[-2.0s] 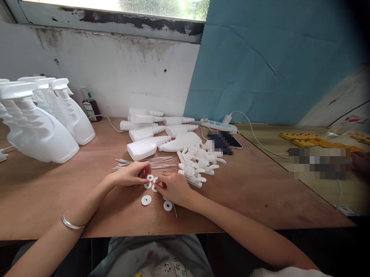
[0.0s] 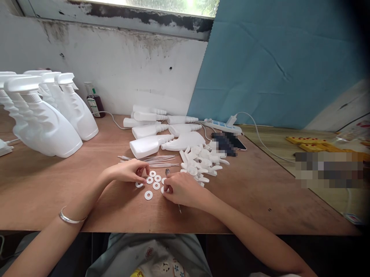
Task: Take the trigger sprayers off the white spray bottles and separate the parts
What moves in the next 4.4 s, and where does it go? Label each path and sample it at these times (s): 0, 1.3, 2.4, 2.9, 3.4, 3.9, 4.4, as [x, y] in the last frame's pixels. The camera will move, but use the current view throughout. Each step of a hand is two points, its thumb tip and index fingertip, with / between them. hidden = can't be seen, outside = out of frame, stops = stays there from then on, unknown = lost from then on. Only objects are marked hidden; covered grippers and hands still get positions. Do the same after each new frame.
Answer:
white plastic washer: [139, 184] [140, 183] [142, 183] [142, 184] [145, 178] [151, 179] [150, 178]
white plastic washer: [164, 189] [164, 190] [161, 187] [161, 187] [161, 183] stops
white plastic washer: [164, 181] [164, 181] [162, 180] [163, 179] [163, 176] [160, 174] [160, 175]
right hand: [167, 190]/[170, 192] [169, 187]/[169, 184] [166, 183]/[166, 183] [166, 183]/[166, 182] [165, 179]/[166, 177] [163, 180]/[164, 176] [163, 180]/[165, 179]

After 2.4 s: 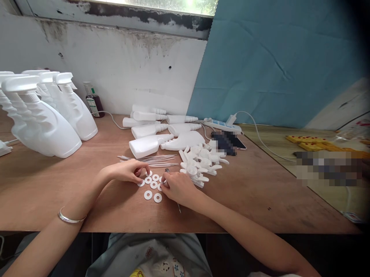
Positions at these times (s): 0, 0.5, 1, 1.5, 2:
white plastic washer: [141, 183] [141, 184] [144, 178] [150, 179] [150, 178]
left hand: [143, 182]/[148, 177] [142, 182]/[143, 180] [146, 176]/[147, 175] [151, 176]/[151, 174] [150, 176]/[151, 175]

